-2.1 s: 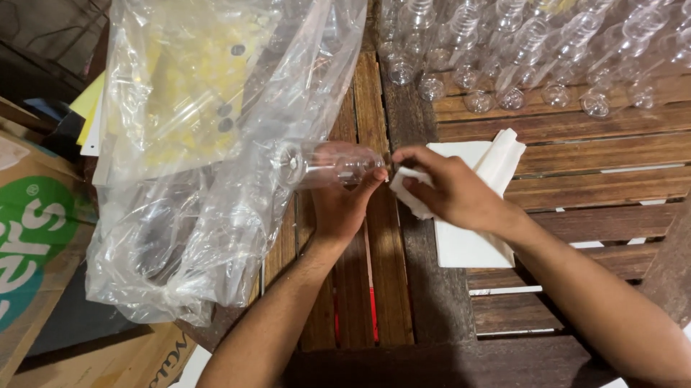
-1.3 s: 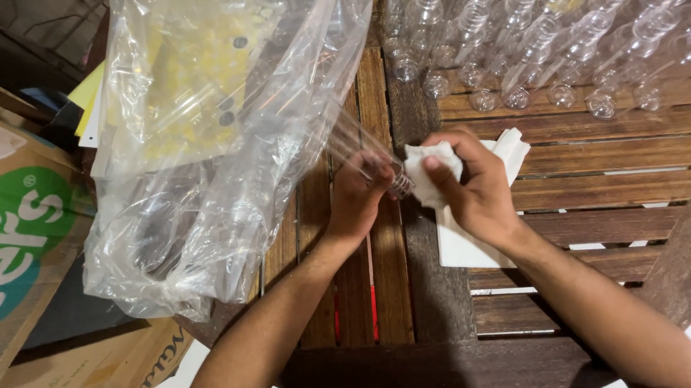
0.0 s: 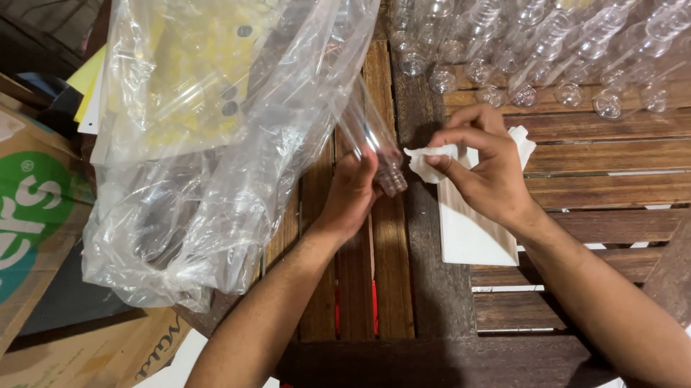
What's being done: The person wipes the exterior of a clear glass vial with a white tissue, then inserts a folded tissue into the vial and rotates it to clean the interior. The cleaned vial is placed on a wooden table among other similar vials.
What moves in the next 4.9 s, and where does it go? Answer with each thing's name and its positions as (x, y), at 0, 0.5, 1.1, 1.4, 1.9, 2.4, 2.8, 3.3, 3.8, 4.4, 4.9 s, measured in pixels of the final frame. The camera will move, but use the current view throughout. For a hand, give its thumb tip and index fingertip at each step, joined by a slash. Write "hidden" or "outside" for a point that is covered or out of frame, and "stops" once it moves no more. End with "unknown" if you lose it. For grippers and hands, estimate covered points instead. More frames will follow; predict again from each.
clear vial: (369, 135) (380, 132) (374, 129) (382, 133) (379, 133) (375, 129) (418, 157) (420, 162) (415, 165) (416, 166) (395, 143)
crumpled white tissue: (432, 162) (427, 154) (405, 177) (410, 187) (441, 141) (395, 165) (440, 136) (454, 122) (452, 120) (451, 127) (513, 105)
left hand: (360, 146)/(397, 160) (399, 177)/(419, 167) (419, 190)/(401, 165) (430, 206)/(412, 167) (414, 198)/(403, 172) (349, 142)/(407, 149) (396, 156)/(422, 182) (395, 159)/(418, 185) (393, 162)/(416, 189) (395, 163)/(416, 192) (371, 155)/(410, 161)
right hand: (429, 155)/(433, 144) (444, 148)/(442, 134) (413, 186)/(405, 179) (420, 200)/(406, 192) (445, 155)/(439, 137) (409, 181)/(400, 164) (446, 148)/(438, 134) (465, 124)/(457, 121) (454, 127)/(442, 101) (446, 137)/(442, 104) (489, 111)/(504, 93)

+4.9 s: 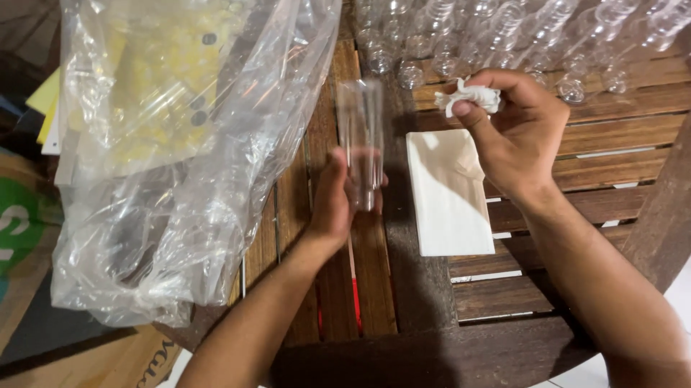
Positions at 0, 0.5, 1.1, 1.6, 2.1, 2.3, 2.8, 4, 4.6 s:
clear vial: (362, 144) (320, 134) (330, 146) (347, 157) (349, 148) (349, 156) (325, 108) (170, 95) (241, 40)
crumpled white tissue: (471, 99) (392, 152) (399, 149) (416, 149) (416, 160) (415, 152) (406, 147) (507, 38) (462, 77)
left hand: (337, 158)/(379, 160) (338, 143)/(340, 124) (351, 156)/(364, 144) (377, 169)/(373, 145) (377, 167)/(377, 155) (378, 167)/(374, 154) (317, 143)/(263, 106) (224, 100)/(187, 59) (231, 100)/(161, 31)
right hand: (449, 107)/(461, 88) (394, 159)/(379, 147) (405, 162)/(399, 151) (428, 144)/(410, 140) (422, 183)/(417, 162) (426, 148)/(409, 149) (419, 125)/(403, 125) (553, 29)/(494, 49) (492, 54)/(469, 87)

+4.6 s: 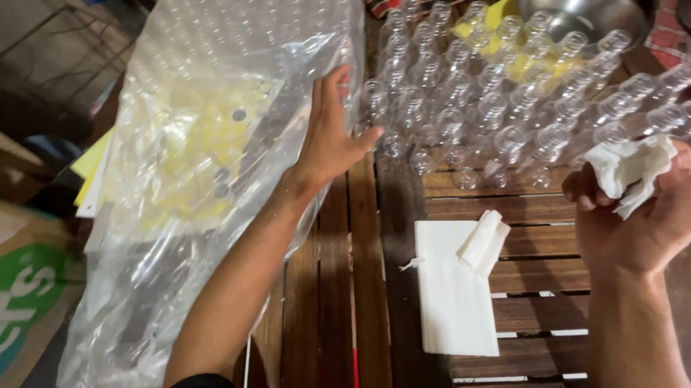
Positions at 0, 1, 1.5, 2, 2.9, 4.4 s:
crumpled white tissue: (629, 169) (596, 195) (598, 221) (601, 243) (587, 254) (596, 226)
large clear plastic bag: (214, 203) (304, 161) (308, 161) (311, 158) (319, 160) (349, 157)
left hand: (381, 130)/(347, 68) (228, 288)/(231, 265) (288, 260)/(277, 266) (269, 248)/(264, 185) (350, 241)/(344, 226) (448, 193)/(432, 183)
right hand: (673, 162)/(628, 177) (626, 182)/(604, 179) unknown

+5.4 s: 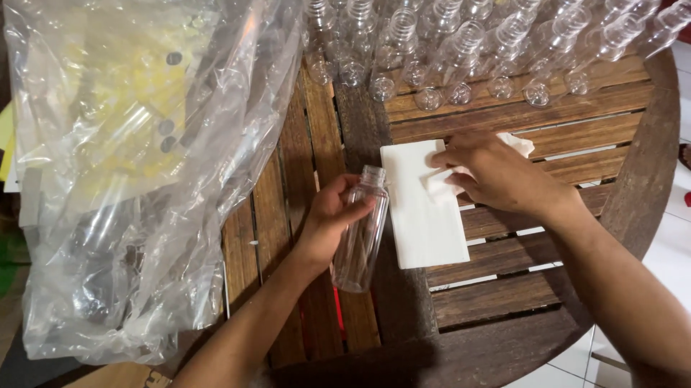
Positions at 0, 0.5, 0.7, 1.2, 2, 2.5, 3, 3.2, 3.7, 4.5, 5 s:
clear vial: (361, 230) (352, 222) (358, 232) (355, 231) (366, 231) (369, 236) (371, 236) (366, 232) (353, 231) (353, 248) (356, 249)
folded white tissue: (441, 183) (401, 182) (402, 185) (402, 190) (393, 193) (393, 187) (401, 184) (400, 183) (399, 181) (412, 192) (406, 192)
left hand: (370, 198)/(369, 183) (361, 187)/(373, 173) (365, 200)/(379, 182) (354, 195)/(373, 181) (366, 202)/(380, 186) (377, 206)/(391, 185) (381, 207)/(388, 188) (374, 205)/(385, 186) (353, 198)/(370, 180) (365, 223)/(394, 212) (371, 225)/(399, 215)
right hand: (448, 180)/(432, 166) (407, 186)/(411, 176) (402, 194)/(410, 194) (403, 198)/(395, 179) (404, 199)/(403, 186) (411, 196)/(403, 181) (406, 198)/(410, 178) (409, 198)/(410, 182) (421, 188)/(408, 183) (426, 195)/(412, 193) (429, 201)/(415, 199)

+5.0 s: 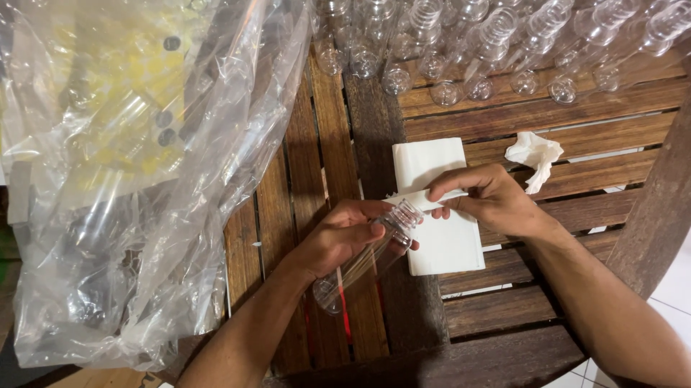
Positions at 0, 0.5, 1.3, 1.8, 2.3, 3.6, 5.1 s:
clear vial: (365, 257) (365, 255) (369, 247) (383, 259) (382, 262) (367, 262) (361, 278)
folded white tissue: (424, 199) (422, 196) (421, 189) (443, 210) (427, 215) (437, 209) (445, 224)
left hand: (383, 231)/(412, 221) (382, 226)/(409, 218) (391, 228)/(407, 197) (415, 254)/(417, 219) (414, 260)/(416, 227) (394, 245)/(407, 219) (395, 259)/(412, 258)
right hand: (443, 204)/(429, 202) (446, 202)/(436, 192) (436, 202)/(445, 192) (433, 214)/(415, 197) (433, 214)/(437, 224) (426, 218)/(417, 190) (437, 232)/(439, 221)

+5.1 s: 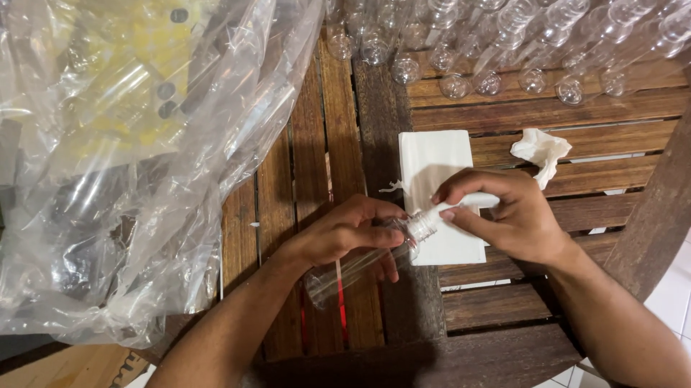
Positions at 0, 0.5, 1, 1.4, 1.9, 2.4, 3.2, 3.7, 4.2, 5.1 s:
clear vial: (365, 259) (364, 260) (362, 259) (361, 258) (365, 265) (369, 275) (371, 197) (347, 185) (332, 141) (335, 146)
folded white tissue: (453, 208) (445, 216) (423, 229) (408, 237) (394, 258) (366, 281) (349, 193) (330, 171) (327, 127) (324, 131)
left hand: (402, 239)/(418, 241) (404, 238)/(411, 247) (399, 247)/(408, 250) (398, 246)/(409, 249) (396, 250)/(412, 249) (403, 256)/(418, 271) (325, 146)/(331, 146) (258, 133)/(319, 135) (299, 133)/(316, 134) (305, 127)/(328, 122)
right hand: (445, 216)/(447, 204) (452, 222)/(454, 205) (456, 217)/(463, 207) (447, 229)/(464, 226) (455, 270)/(459, 262) (445, 335)/(421, 319) (392, 276)/(375, 260) (397, 231)/(353, 218) (344, 218)/(328, 183) (323, 228)/(333, 208)

